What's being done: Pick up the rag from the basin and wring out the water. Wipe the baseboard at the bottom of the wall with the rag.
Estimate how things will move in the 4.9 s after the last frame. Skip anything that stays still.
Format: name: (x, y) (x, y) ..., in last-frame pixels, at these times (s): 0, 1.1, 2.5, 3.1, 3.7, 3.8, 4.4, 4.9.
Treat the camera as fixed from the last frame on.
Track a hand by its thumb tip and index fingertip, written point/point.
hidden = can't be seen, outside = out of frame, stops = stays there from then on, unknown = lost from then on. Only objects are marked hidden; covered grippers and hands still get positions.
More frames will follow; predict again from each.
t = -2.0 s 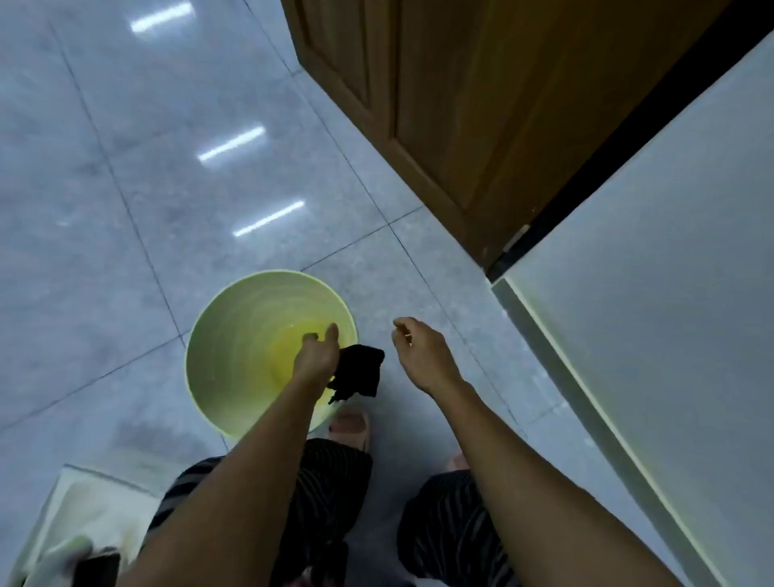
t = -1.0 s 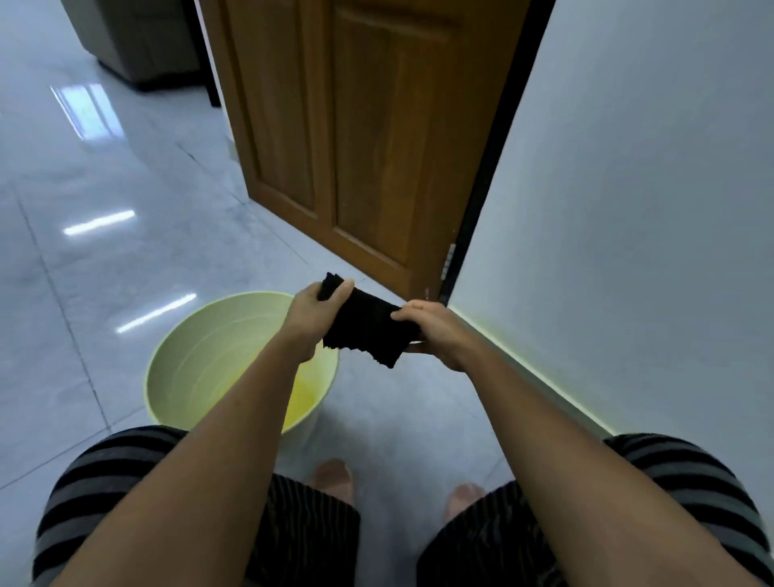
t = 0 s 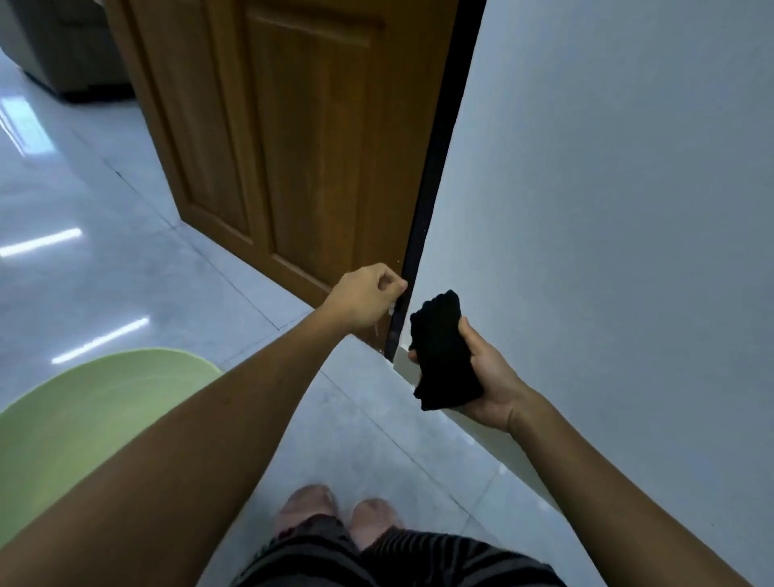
black rag: (443, 352) (415, 360) (417, 366) (433, 372) (449, 394) (459, 406) (475, 418) (489, 421)
left hand: (407, 280)/(402, 286) (385, 431)/(375, 397) (387, 435)/(375, 398) (410, 455)/(402, 416) (425, 461)/(426, 429) (427, 460)/(426, 430) (441, 472)/(428, 430) (441, 471)/(428, 434)
right hand: (459, 315)/(416, 334) (411, 377)/(393, 362) (408, 384)/(393, 369) (420, 390)/(401, 374) (438, 409)/(423, 393) (450, 420)/(434, 403) (466, 434)/(448, 414) (480, 437)/(460, 416)

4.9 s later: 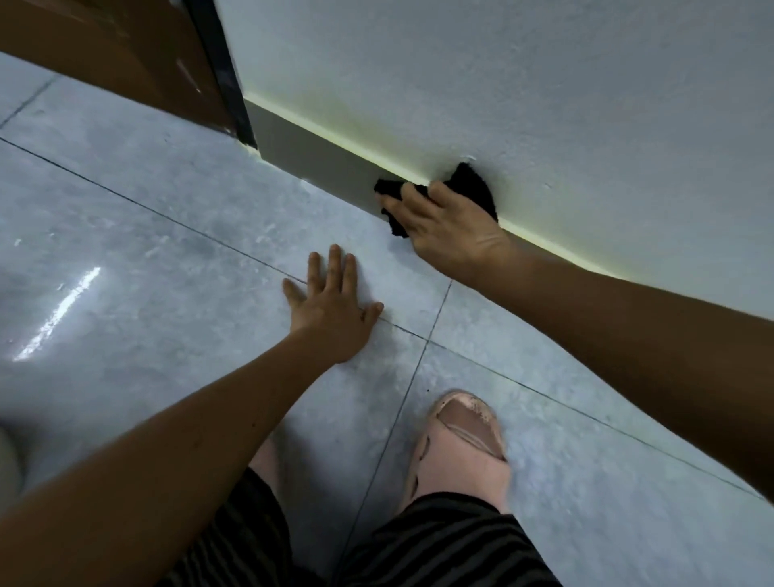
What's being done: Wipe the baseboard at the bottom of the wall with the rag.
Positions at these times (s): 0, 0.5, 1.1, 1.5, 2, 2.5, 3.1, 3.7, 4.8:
black rag: (440, 203) (503, 232) (537, 251) (545, 277) (537, 271) (543, 265) (558, 277) (588, 294) (671, 330)
left hand: (378, 298)/(348, 251) (432, 329)/(417, 275) (443, 326)/(417, 275) (448, 330)/(421, 274) (472, 341)/(463, 283) (469, 343)/(459, 284) (465, 347)/(456, 288) (499, 369)/(494, 313) (529, 383)/(535, 331)
right hand: (429, 232)/(391, 208) (497, 261)/(457, 237) (524, 275)/(486, 249) (530, 299)/(496, 273) (522, 292)/(488, 263) (532, 293)/(495, 263) (545, 301)/(514, 274) (578, 316)/(545, 284) (655, 351)/(619, 333)

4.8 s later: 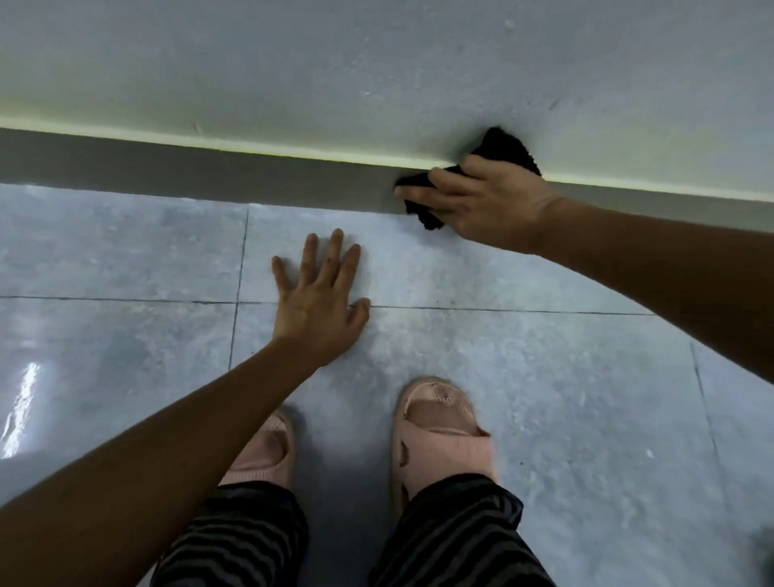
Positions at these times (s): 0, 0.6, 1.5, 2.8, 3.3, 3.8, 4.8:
black rag: (472, 180) (514, 186) (498, 193) (549, 217) (586, 227) (615, 232) (675, 241)
left hand: (365, 294)/(353, 239) (398, 294)/(397, 246) (454, 296)/(453, 242) (490, 304)/(483, 253) (506, 303)/(492, 254) (561, 305)/(558, 257) (554, 307)/(557, 266)
right hand: (464, 209)/(434, 206) (512, 209)/(474, 197) (493, 215)/(464, 201) (567, 209)/(587, 210) (601, 229)/(602, 218) (630, 227)/(635, 223) (694, 238)/(690, 225)

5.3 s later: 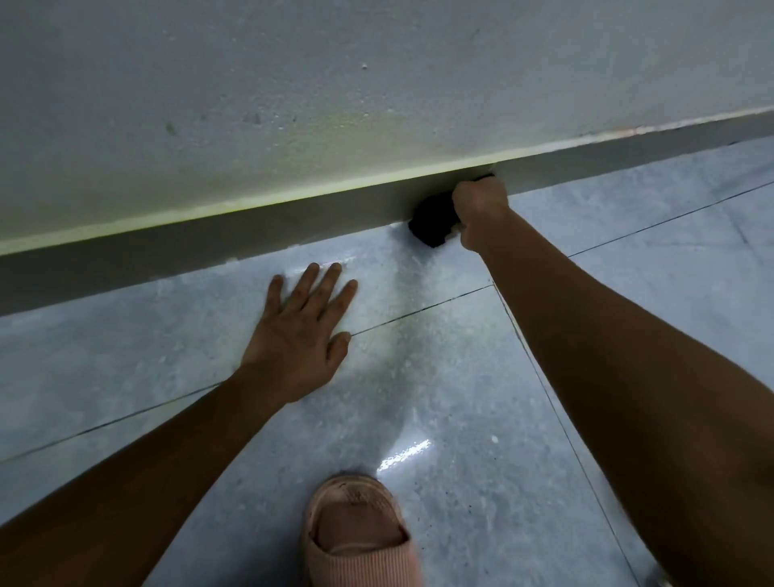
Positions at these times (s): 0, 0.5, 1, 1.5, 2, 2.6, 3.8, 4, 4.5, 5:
black rag: (447, 211) (432, 218) (418, 220) (397, 222) (361, 239) (350, 227) (242, 277) (163, 310) (146, 317) (144, 320)
left hand: (347, 330)/(347, 282) (349, 330)/(342, 276) (289, 346)/(258, 294) (287, 349)/(258, 294) (287, 350)/(260, 295) (248, 348)/(218, 292) (88, 413)/(38, 343) (78, 426)/(26, 355) (49, 441)/outside (45, 449)/outside
right hand: (461, 198)/(458, 190) (441, 209)/(439, 202) (430, 219)/(434, 201) (408, 218)/(415, 195) (374, 234)/(372, 217) (358, 230)/(364, 205) (244, 275)/(256, 255) (158, 308)/(186, 279) (129, 317)/(164, 285) (126, 320)/(167, 281)

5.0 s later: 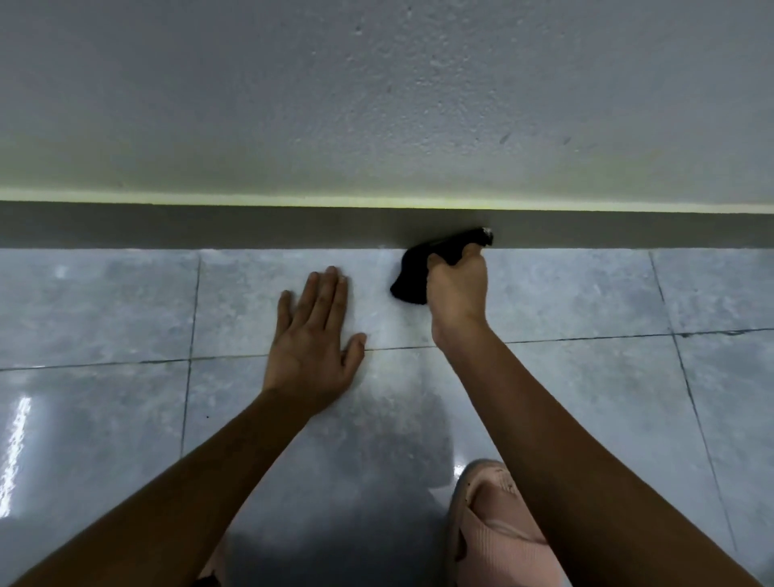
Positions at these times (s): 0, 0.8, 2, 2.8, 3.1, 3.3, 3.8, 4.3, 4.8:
black rag: (435, 264) (337, 268) (404, 272) (447, 273) (453, 271) (422, 272) (555, 276) (645, 273) (568, 276)
left hand: (362, 332)/(339, 276) (303, 328)/(267, 274) (351, 331)/(322, 280) (356, 333)/(326, 280) (358, 332)/(332, 279) (357, 333)/(331, 278) (425, 327)/(406, 273) (454, 338)/(448, 282) (449, 342)/(445, 289)
right hand: (434, 260)/(453, 240) (336, 266)/(353, 245) (420, 301)/(393, 273) (410, 304)/(420, 257) (406, 299)/(425, 252) (390, 305)/(395, 256) (507, 285)/(527, 252) (606, 279)/(625, 254) (548, 300)/(534, 267)

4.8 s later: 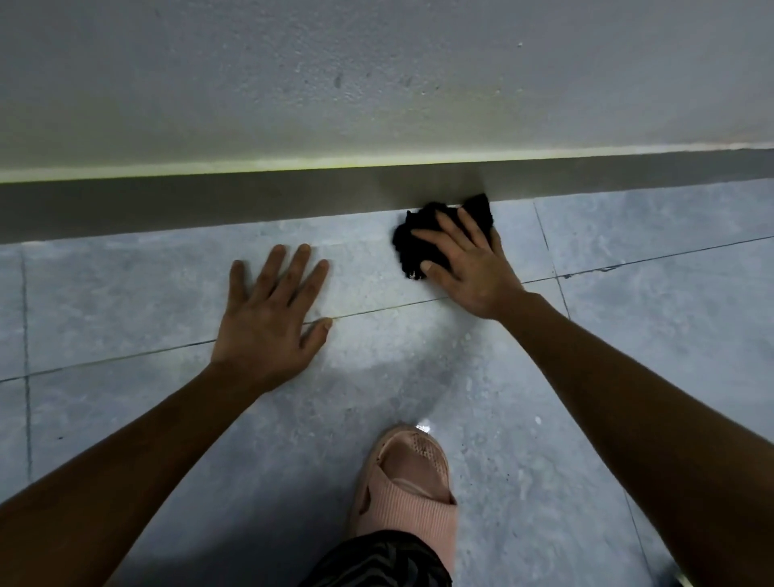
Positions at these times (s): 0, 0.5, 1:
black rag: (443, 236) (547, 224) (359, 246)
left hand: (326, 321)/(319, 264) (336, 309)/(327, 253) (277, 317)/(255, 260)
right hand: (423, 263)/(414, 230) (514, 232)/(528, 205) (328, 279)/(325, 233)

